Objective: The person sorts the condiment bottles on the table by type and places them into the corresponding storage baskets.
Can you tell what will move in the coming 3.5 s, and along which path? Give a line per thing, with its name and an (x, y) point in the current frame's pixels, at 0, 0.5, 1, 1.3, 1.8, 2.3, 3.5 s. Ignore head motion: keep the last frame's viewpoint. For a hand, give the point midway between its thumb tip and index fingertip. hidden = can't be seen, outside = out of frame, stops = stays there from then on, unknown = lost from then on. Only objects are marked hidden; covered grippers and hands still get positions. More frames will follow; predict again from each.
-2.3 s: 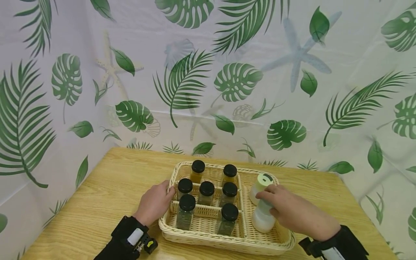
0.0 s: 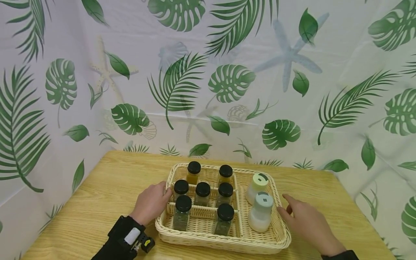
wicker basket with condiment bottles: (222, 208) (222, 208) (221, 207) (221, 204) (221, 195) (221, 190) (221, 185)
left hand: (179, 187) (179, 187) (179, 186) (180, 183) (181, 176) (183, 171) (183, 169)
right hand: (281, 196) (278, 196) (277, 195) (276, 192) (273, 184) (271, 180) (269, 176)

